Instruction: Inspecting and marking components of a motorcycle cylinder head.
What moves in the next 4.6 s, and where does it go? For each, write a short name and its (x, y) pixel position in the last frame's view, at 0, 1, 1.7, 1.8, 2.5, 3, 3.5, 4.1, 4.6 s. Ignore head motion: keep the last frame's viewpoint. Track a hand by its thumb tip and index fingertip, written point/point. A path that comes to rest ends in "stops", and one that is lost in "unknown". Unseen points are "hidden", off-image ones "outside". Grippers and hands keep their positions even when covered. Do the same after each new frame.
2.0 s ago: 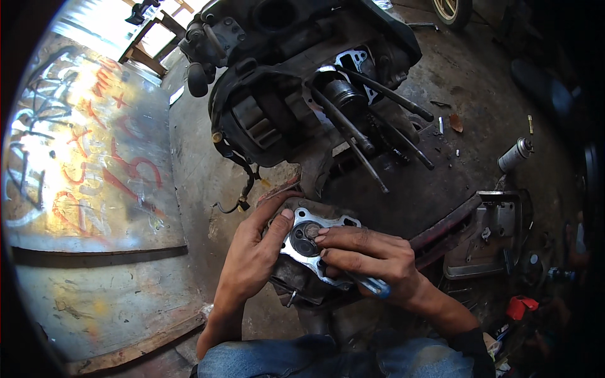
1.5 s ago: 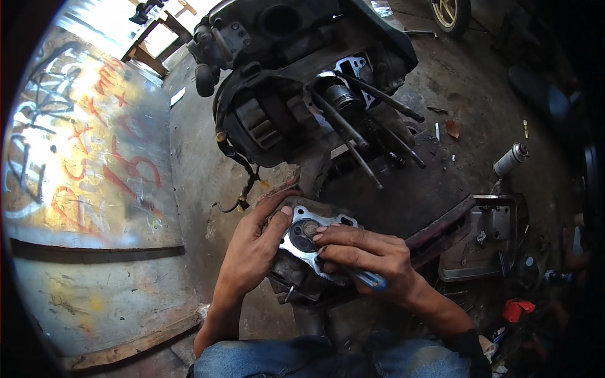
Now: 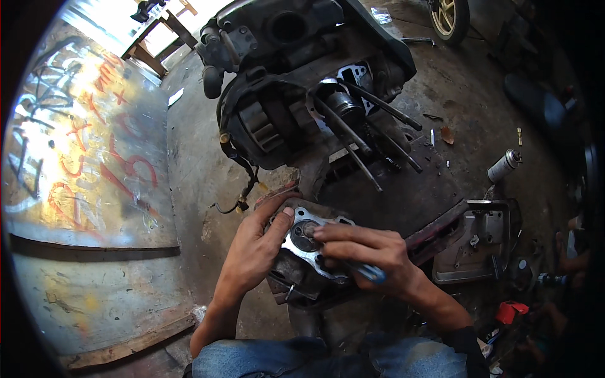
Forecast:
blue-handled screwdriver: (357, 266) (347, 257) (368, 270) (362, 261) (371, 261) (366, 256) (360, 243) (364, 254) (371, 251)
right hand: (332, 265)/(325, 249) (328, 266)/(323, 242) (340, 260)/(331, 251) (338, 261)/(331, 249) (340, 262)/(331, 247) (341, 256)/(333, 243) (343, 250)/(330, 238) (342, 256)/(334, 245) (337, 253)/(335, 242)

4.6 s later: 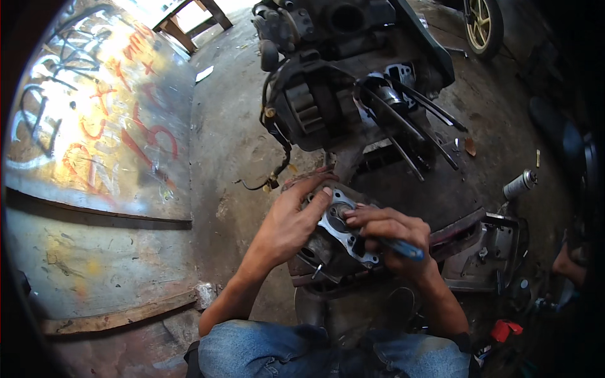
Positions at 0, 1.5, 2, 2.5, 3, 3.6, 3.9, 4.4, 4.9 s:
blue-handled screwdriver: (392, 243) (391, 209) (390, 214) (399, 199) (389, 192) (416, 197) (423, 196) (428, 200) (426, 202)
left hand: (326, 191)/(328, 177) (322, 194)/(325, 180) (324, 194)/(326, 180) (323, 193)/(324, 180) (325, 191)/(327, 185) (338, 206)/(323, 176) (340, 214)/(324, 180) (336, 214)/(326, 181) (343, 214)/(332, 175)
right hand: (359, 242)/(359, 230) (363, 211)/(364, 203) (364, 213)/(364, 205) (376, 200)/(375, 194) (365, 197)/(366, 194) (400, 194)/(398, 193) (408, 191)/(400, 189) (418, 196)/(401, 195) (417, 196)/(402, 193)

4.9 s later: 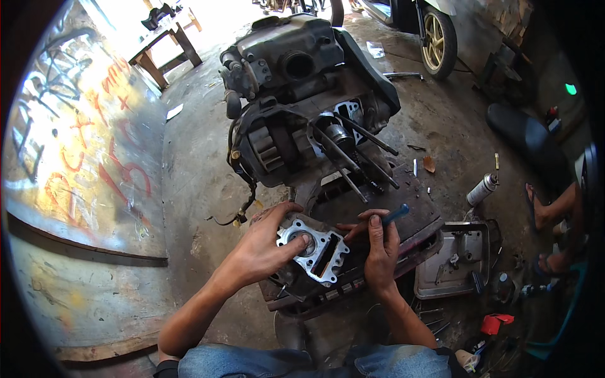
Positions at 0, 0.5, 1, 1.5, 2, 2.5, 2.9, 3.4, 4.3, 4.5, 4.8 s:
metal motorcycle cylinder head: (311, 252) (310, 253) (310, 255) (302, 259) (303, 257) (297, 258) (296, 259) (296, 259) (297, 258) (303, 264) (312, 255)
blue-handled screwdriver: (384, 220) (372, 220) (380, 218) (380, 218) (391, 217) (336, 210) (334, 210) (337, 215) (344, 241) (351, 249) (366, 241)
left hand: (307, 240)/(295, 206) (308, 240)/(299, 208) (308, 223)/(303, 209) (294, 218)/(301, 212) (292, 215)/(299, 209) (279, 202)/(297, 208) (278, 204)/(293, 211) (280, 204)/(295, 211) (284, 203)/(297, 211) (289, 214)/(302, 220) (295, 202)/(303, 207)
right hand: (375, 217)/(361, 216) (362, 217)/(350, 218) (371, 215)/(359, 214) (372, 215)/(357, 215) (381, 214)/(367, 210) (318, 213)/(325, 207) (315, 216)/(322, 208) (317, 221)/(324, 213) (328, 242)/(330, 232) (331, 252)/(335, 242) (337, 241)/(340, 232)

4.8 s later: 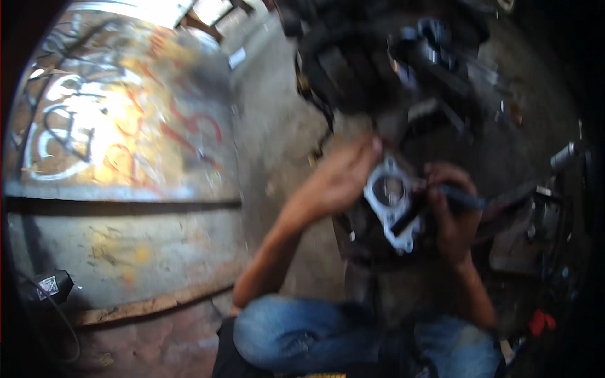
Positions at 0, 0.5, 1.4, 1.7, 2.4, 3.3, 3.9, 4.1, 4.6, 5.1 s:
metal motorcycle cylinder head: (392, 204) (388, 206) (385, 200) (381, 201) (382, 207) (380, 209) (387, 206) stops
blue-handled screwdriver: (452, 194) (440, 193) (427, 197) (448, 178) (437, 203) (435, 199) (438, 198) (434, 200) (437, 197) (426, 198)
left hand: (376, 142)/(384, 148) (370, 148)/(374, 148) (373, 155)/(367, 145) (369, 149)/(363, 143) (372, 154)/(365, 149) (370, 155)/(363, 152) (376, 157)/(372, 147) (376, 155)/(372, 146) (380, 157)/(375, 148) (375, 154)/(371, 146)
right hand: (422, 191)/(425, 180) (418, 183)/(421, 174) (409, 197)/(409, 182) (433, 175)/(425, 167) (413, 203)/(412, 187) (413, 198)/(411, 184) (415, 195)/(413, 185) (416, 195)/(414, 185) (417, 196)/(416, 187) (409, 193)/(407, 182)

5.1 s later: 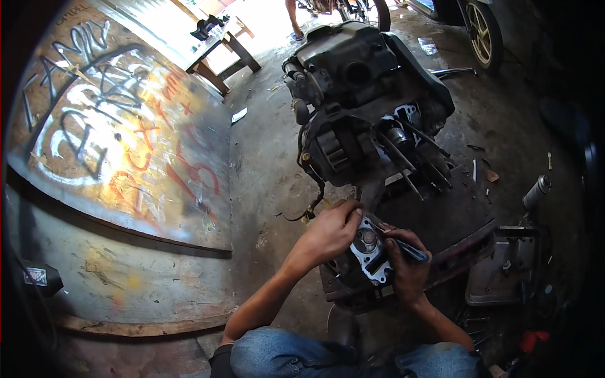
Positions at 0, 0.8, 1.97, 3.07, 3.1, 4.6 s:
blue-handled screwdriver: (402, 245) (412, 249) (406, 250) (418, 237) (418, 235) (418, 230)
right hand: (387, 241)/(385, 233) (398, 240)/(394, 229) (389, 252)/(386, 238) (404, 227)/(389, 219) (407, 225)/(390, 218) (393, 231)/(389, 226)

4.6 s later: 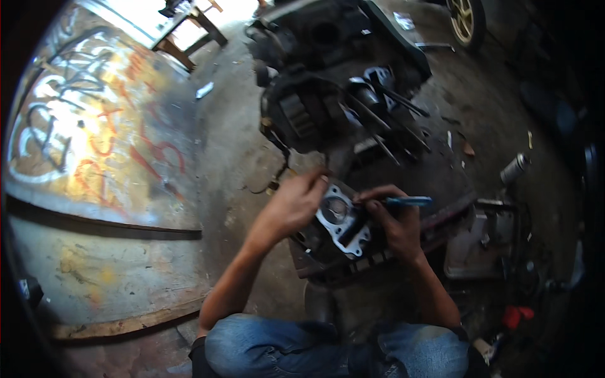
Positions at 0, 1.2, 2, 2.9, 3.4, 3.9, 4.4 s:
blue-handled screwdriver: (394, 201) (382, 211) (378, 208) (373, 198) (380, 203) (376, 200) (374, 199)
right hand: (367, 203)/(362, 197) (352, 211)/(351, 201) (351, 209)/(347, 200) (347, 206)/(341, 195) (352, 207)/(348, 198) (348, 205)/(345, 196) (346, 204)/(343, 194)

